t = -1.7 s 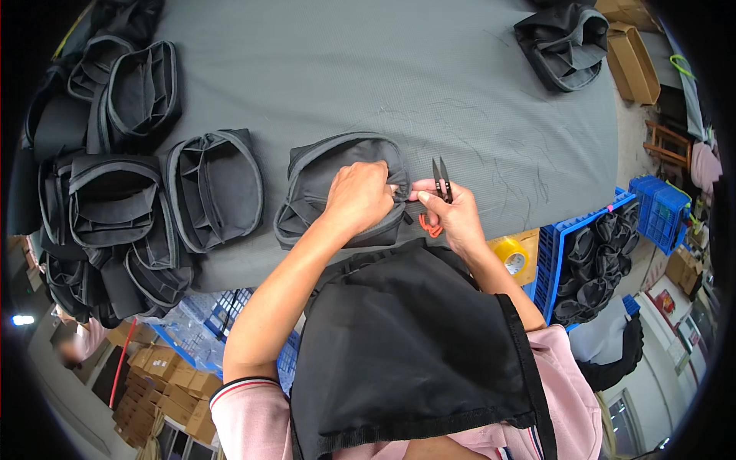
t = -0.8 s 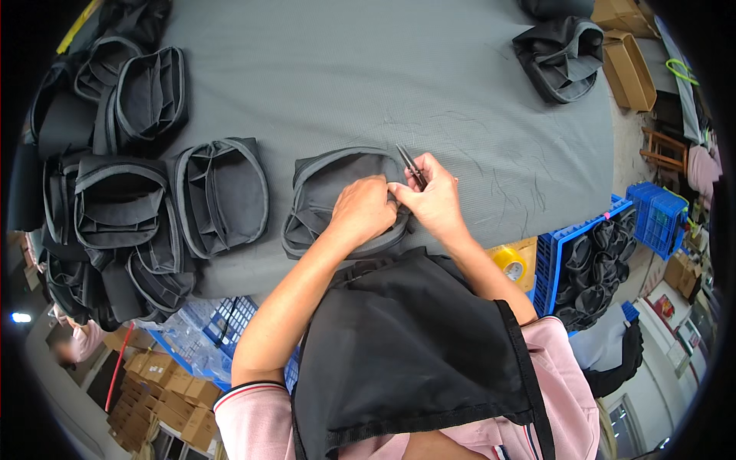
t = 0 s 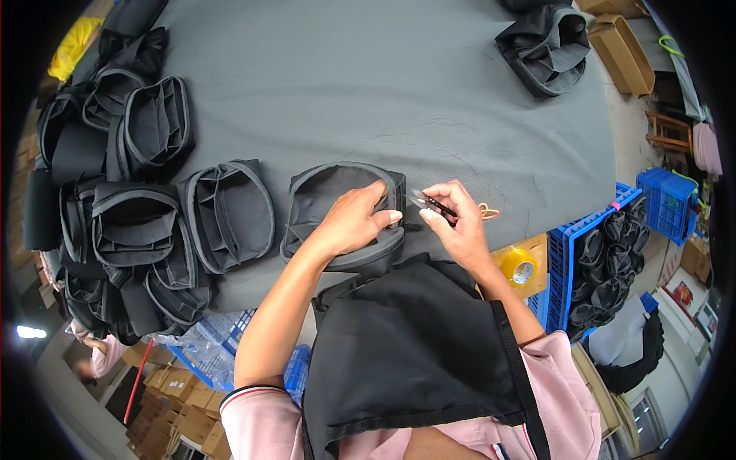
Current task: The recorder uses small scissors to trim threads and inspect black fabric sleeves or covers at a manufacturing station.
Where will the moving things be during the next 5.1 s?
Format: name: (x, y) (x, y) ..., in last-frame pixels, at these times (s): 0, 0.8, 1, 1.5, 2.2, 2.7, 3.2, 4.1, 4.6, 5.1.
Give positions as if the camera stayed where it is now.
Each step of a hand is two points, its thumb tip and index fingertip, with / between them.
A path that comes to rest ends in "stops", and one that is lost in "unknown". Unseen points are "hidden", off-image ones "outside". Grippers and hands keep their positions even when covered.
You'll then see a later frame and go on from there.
small black thread snips with orange cord: (435, 206) (425, 209) (418, 215) (421, 217) (429, 211) (428, 238) (431, 237) (436, 200) (501, 99) (549, 70)
black fabric pouch with gray lining: (343, 216) (351, 233) (352, 236) (358, 242) (361, 247) (363, 248) (358, 251) hidden hidden hidden
left hand: (399, 216)/(380, 207) (395, 231)/(390, 210) (394, 234)/(386, 218) (399, 237)/(383, 226) (401, 231)/(391, 222) (393, 203)/(394, 204) (384, 190)/(367, 216) unknown
right hand: (425, 210)/(430, 192) (423, 214)/(425, 200) (418, 219)/(418, 204) (418, 219)/(422, 204) (421, 219)/(423, 203) (424, 247)/(427, 228) (431, 246)/(433, 229) (430, 212)/(429, 194) (504, 80)/(496, 84) (551, 56)/(567, 31)

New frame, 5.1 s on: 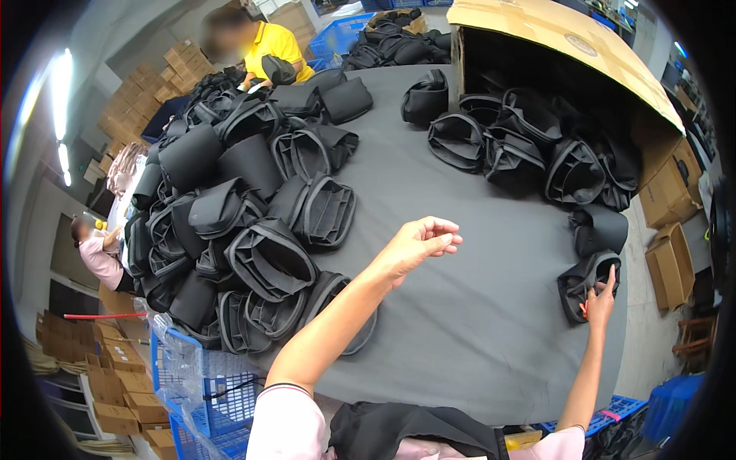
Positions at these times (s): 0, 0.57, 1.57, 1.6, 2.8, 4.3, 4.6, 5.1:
small black thread snips with orange cord: (590, 301) (522, 338) (471, 368) (478, 365) (467, 369) (463, 376) stops
black fabric pouch with gray lining: (588, 286) (532, 310) (427, 328) (423, 327) (415, 339) (412, 352) stops
left hand: (454, 236)/(457, 228) (458, 277)/(460, 267) (437, 292)/(442, 309) (429, 291)/(439, 310) (454, 359)/(434, 359) (442, 373)/(430, 369) stops
right hand: (595, 290)/(613, 268) (518, 338)/(519, 326) (461, 358)/(465, 357) (465, 357)/(467, 356) (443, 372)/(450, 365) (464, 379)/(467, 370) stops

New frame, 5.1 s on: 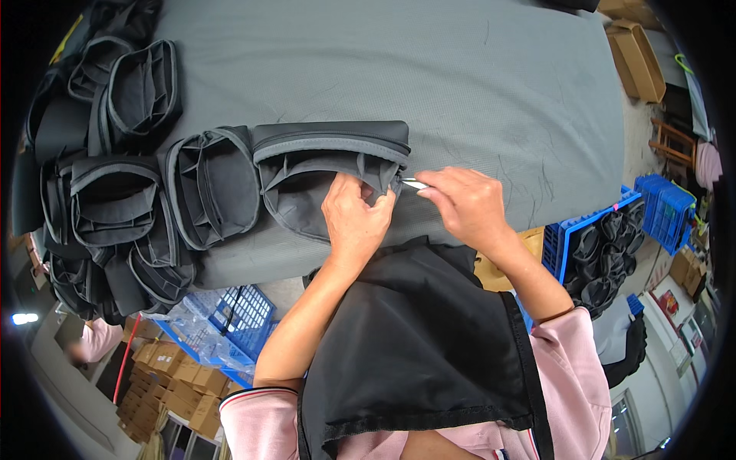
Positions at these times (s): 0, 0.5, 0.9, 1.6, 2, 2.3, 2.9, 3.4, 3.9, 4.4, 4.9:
small black thread snips with orange cord: (423, 185) (431, 188) (421, 178) (422, 171) (428, 174) (426, 195) (430, 181) (414, 166) (441, 191) (430, 190) (401, 214)
black fabric pouch with gray lining: (330, 179) (324, 171) (323, 173) (326, 177) (324, 174) (324, 167) (322, 153) (330, 162) (334, 149) (325, 150) (320, 171)
left hand: (387, 192)/(366, 192) (384, 174)/(359, 186) (387, 170)/(361, 187) (384, 178)/(369, 179) (384, 171)/(367, 177) (383, 164)/(364, 170) (387, 190)/(367, 153) (379, 198)/(370, 192) (402, 197)/(389, 182) (398, 201)/(381, 183) (364, 222)/(356, 203)
right hand: (424, 193)/(423, 179) (428, 191)/(424, 176) (424, 185)/(425, 170) (423, 177)/(426, 167) (423, 177)/(421, 167) (418, 201)/(420, 187) (411, 197)/(404, 172) (402, 177)/(397, 167) (430, 195)/(439, 168) (428, 199)/(426, 179) (405, 220)/(397, 199)

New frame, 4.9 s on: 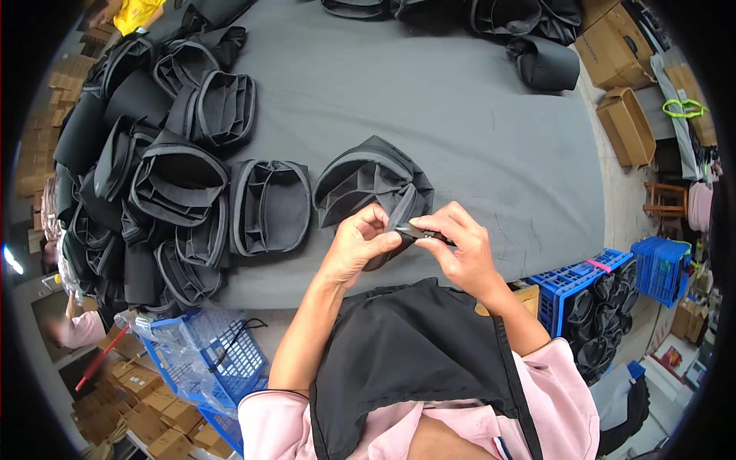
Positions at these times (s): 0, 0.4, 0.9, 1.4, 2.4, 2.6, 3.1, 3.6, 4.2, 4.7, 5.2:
small black thread snips with orange cord: (423, 233) (432, 233) (425, 233) (426, 229) (439, 251) (435, 205) (421, 193) (433, 235) (428, 236) stops
black fabric pouch with gray lining: (373, 197) (366, 222) (366, 225) (367, 224) (371, 233) (377, 222) (361, 230) stops
left hand: (398, 234)/(392, 225) (385, 236)/(385, 251) (387, 239)/(390, 256) (386, 235)/(392, 254) (360, 195)/(378, 197) (389, 205)/(394, 195) (415, 211)/(395, 213) (407, 207)/(388, 215) stops
right hand: (425, 240)/(422, 221) (431, 244)/(430, 226) (419, 238)/(420, 221) (421, 240)/(422, 225) (412, 260)/(424, 221) (423, 213)/(431, 198) (410, 201)/(411, 194) (433, 241)/(433, 225) stops

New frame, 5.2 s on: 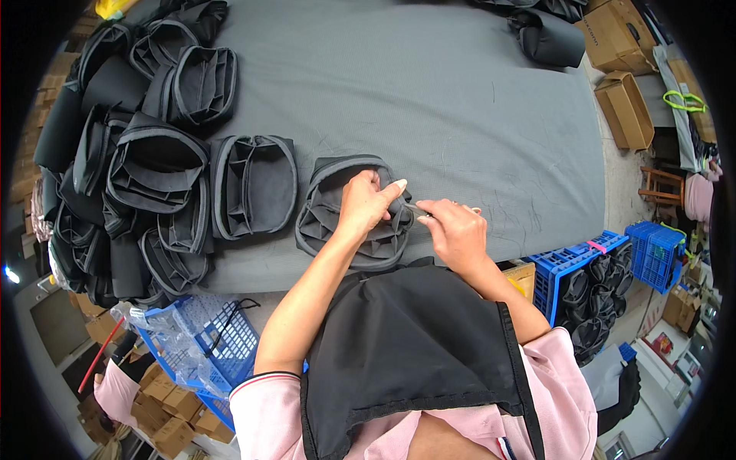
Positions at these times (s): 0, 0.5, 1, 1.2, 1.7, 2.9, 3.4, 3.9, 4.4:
small black thread snips with orange cord: (424, 210) (429, 202) (439, 216) (438, 214) (427, 212) (439, 195) (412, 177) (442, 181) (425, 203)
left hand: (404, 182)/(382, 193) (407, 226)/(382, 208) (399, 202)/(385, 204) (399, 200)/(386, 203) (404, 202)/(391, 206) (405, 203)/(392, 207) (406, 210)/(392, 208) (418, 207)/(397, 195) (404, 216)/(391, 206)
right hand: (427, 221)/(428, 204) (415, 207)/(420, 203) (432, 220)/(437, 205) (435, 219)/(439, 206) (431, 220)/(432, 209) (434, 205)/(438, 194) (396, 191)/(410, 184) (425, 179)/(436, 172) (419, 212)/(421, 194)

